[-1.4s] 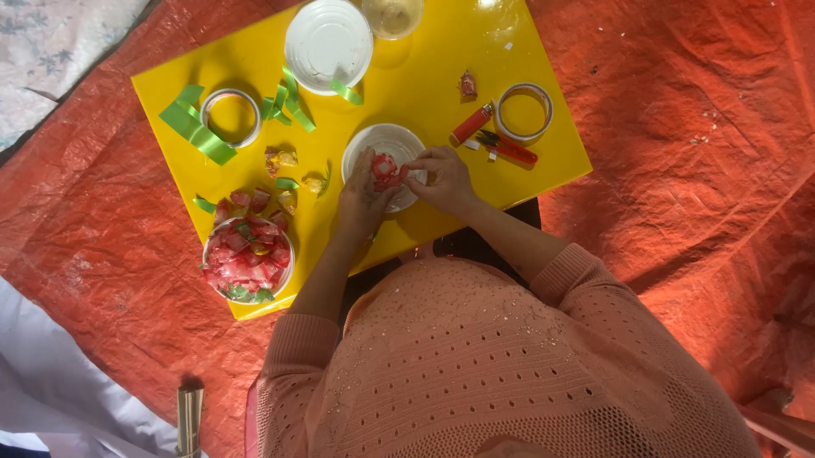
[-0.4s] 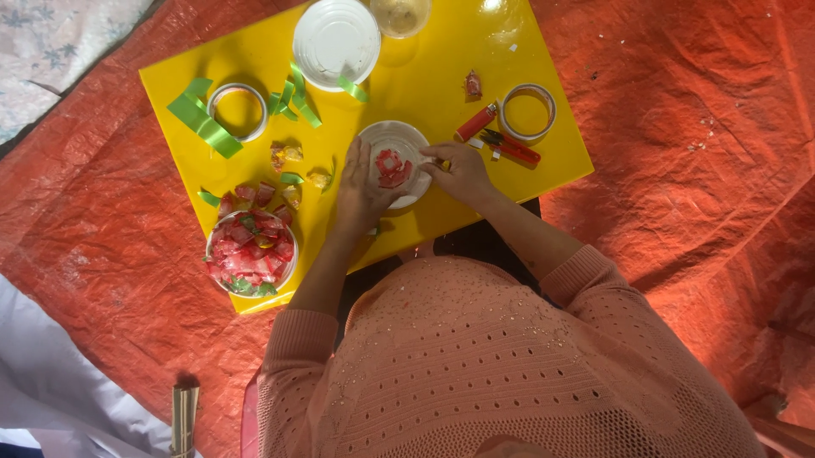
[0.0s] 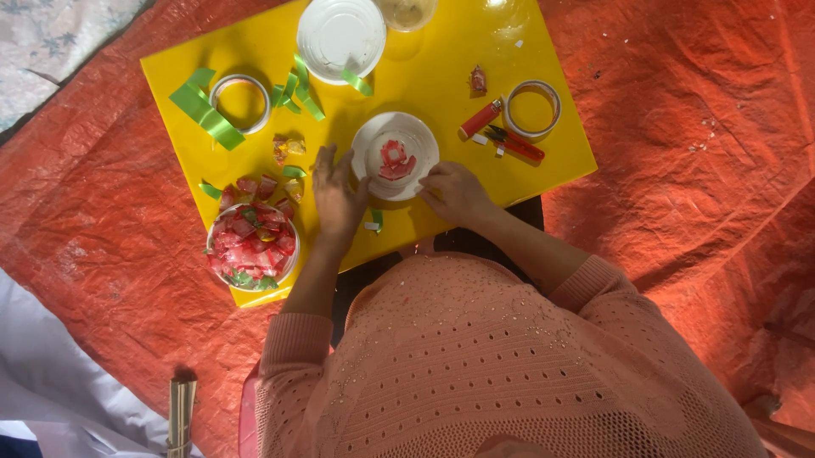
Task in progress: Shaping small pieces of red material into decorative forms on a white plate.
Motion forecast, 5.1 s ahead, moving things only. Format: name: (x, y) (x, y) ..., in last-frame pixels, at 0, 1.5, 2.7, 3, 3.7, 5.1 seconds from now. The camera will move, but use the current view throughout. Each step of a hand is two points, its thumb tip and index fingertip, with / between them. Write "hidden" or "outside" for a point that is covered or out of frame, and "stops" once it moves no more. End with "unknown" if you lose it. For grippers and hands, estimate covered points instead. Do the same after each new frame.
white plate with red flower decoration: (395, 156) (402, 168) (406, 167) (401, 169) (403, 175) (403, 175)
left hand: (368, 178)/(351, 152) (401, 188)/(388, 153) (396, 189)/(386, 157) (397, 188)/(387, 163) (366, 220)/(367, 213) (269, 189)/(266, 176)
right hand: (418, 192)/(420, 184) (416, 187)/(414, 149) (415, 191)/(423, 150) (408, 192)/(417, 154) (458, 179)/(463, 160) (455, 182)/(460, 169)

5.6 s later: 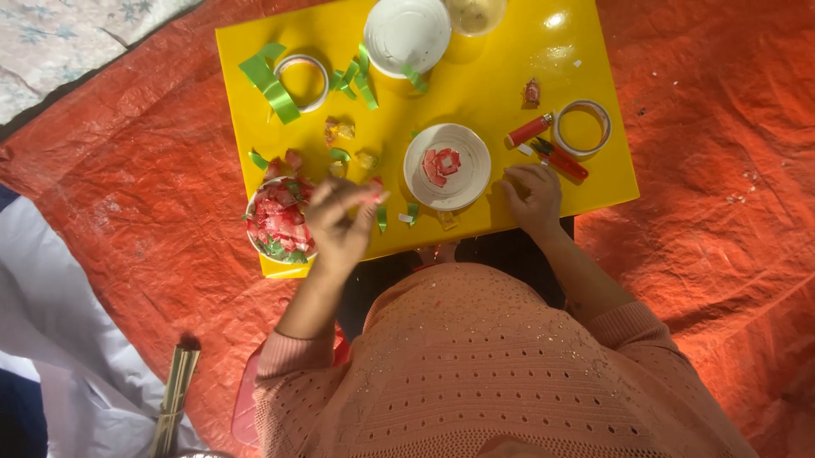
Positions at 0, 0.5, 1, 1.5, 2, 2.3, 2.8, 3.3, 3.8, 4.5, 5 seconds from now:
small red and white wrapper piece: (373, 193) (428, 196) (439, 203) (443, 211) (446, 215) (429, 203) (429, 203) (432, 201) (423, 207) (429, 212) (431, 212)
red-handled thread snips: (560, 160) (560, 160) (560, 160) (560, 160) (560, 160) (552, 153) (545, 161) (554, 160) (463, 234) (462, 228) (461, 225)
left hand: (381, 192)/(380, 191) (429, 219)/(428, 201) (435, 218)/(428, 198) (433, 221)/(430, 208) (436, 223)/(442, 200) (417, 213)/(420, 190) (426, 216)/(421, 180) (426, 214)/(425, 182) (430, 221)/(418, 193) (438, 219)/(426, 201) (440, 223)/(425, 198)
right hand: (502, 178)/(507, 168) (448, 212)/(445, 189) (449, 209)/(448, 184) (453, 212)/(448, 189) (461, 211)/(459, 191) (553, 149)/(562, 138) (551, 176)/(557, 143) (543, 170)/(556, 138) (451, 247)/(434, 204) (453, 234)/(435, 195) (470, 234)/(445, 204)

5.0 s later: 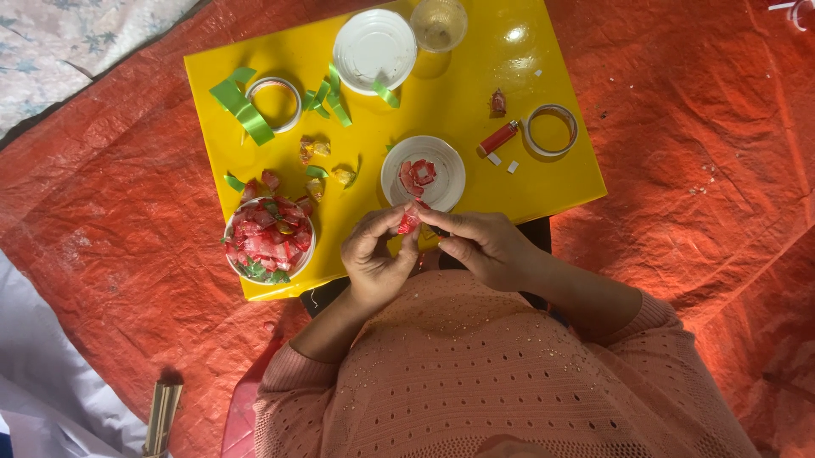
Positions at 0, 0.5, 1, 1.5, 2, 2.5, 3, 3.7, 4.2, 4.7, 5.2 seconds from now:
small red and white wrapper piece: (409, 219) (408, 218) (409, 215) (411, 215) (410, 212) (411, 211) (410, 209) (422, 212) (416, 198) stops
red-handled thread snips: (441, 232) (444, 232) (443, 233) (441, 232) (446, 228) (447, 230) (463, 218) (484, 202) (447, 225) stops
left hand: (419, 230)/(403, 207) (417, 231)/(391, 193) (420, 229)/(396, 192) (421, 228)/(390, 189) (421, 228)/(381, 184) (419, 226)/(381, 182) (420, 224)/(379, 180) (426, 226)/(381, 179) (423, 217)/(382, 164) (425, 219)/(384, 171) (427, 220)/(384, 173)
right hand: (449, 238)/(423, 210) (456, 242)/(427, 212) (446, 245)/(421, 208) (443, 237)/(420, 207) (453, 237)/(428, 207) (438, 237)/(413, 198) (445, 231)/(422, 203) (475, 212)/(453, 183) (454, 235)/(434, 196) (443, 231)/(421, 190) (446, 228)/(426, 197)

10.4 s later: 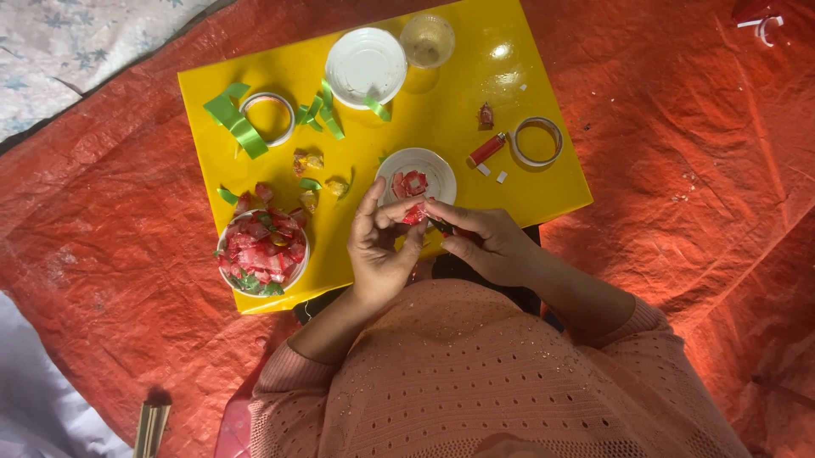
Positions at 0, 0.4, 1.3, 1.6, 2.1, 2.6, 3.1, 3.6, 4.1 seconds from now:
small red and white wrapper piece: (415, 212) (416, 214) (419, 221) (418, 216) (414, 213) (414, 208) (426, 216) (426, 223) (432, 225)
red-handled thread snips: (444, 229) (445, 227) (446, 229) (454, 227) (445, 230) (453, 224) (477, 213) (481, 214) (481, 201)
left hand: (426, 228)/(377, 178) (426, 228)/(381, 180) (428, 232)/(382, 184) (426, 231)/(376, 182) (424, 228)/(378, 180) (422, 225)/(382, 175) (428, 232)/(409, 195) (427, 232)/(424, 212) (416, 215)/(425, 209)
right hand: (443, 239)/(423, 199) (445, 233)/(421, 199) (446, 231)/(424, 202) (462, 236)/(441, 202) (444, 234)/(422, 202) (460, 234)/(438, 201) (448, 219)/(451, 199) (440, 221)/(448, 204) (451, 206)/(447, 199)

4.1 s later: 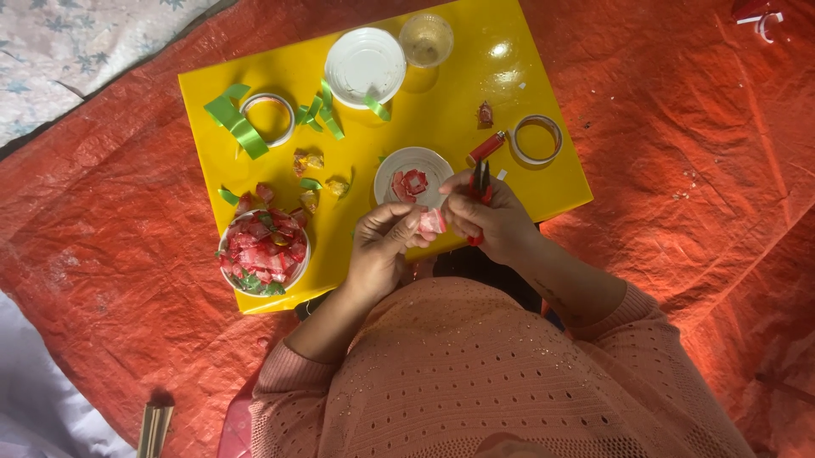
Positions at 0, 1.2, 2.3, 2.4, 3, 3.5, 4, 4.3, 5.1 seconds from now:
red-handled thread snips: (480, 198) (481, 217) (478, 222) (475, 223) (453, 228) stops
left hand: (416, 213)/(424, 207) (435, 229)/(423, 213) (430, 231)/(423, 219) stops
right hand: (450, 204)/(446, 197) (443, 217)/(442, 214) (442, 219)/(440, 208) (442, 226)/(437, 208) (453, 231)/(433, 203) (450, 235)/(429, 203) (450, 234)/(429, 202) (456, 233)/(429, 201) (458, 234)/(431, 205)

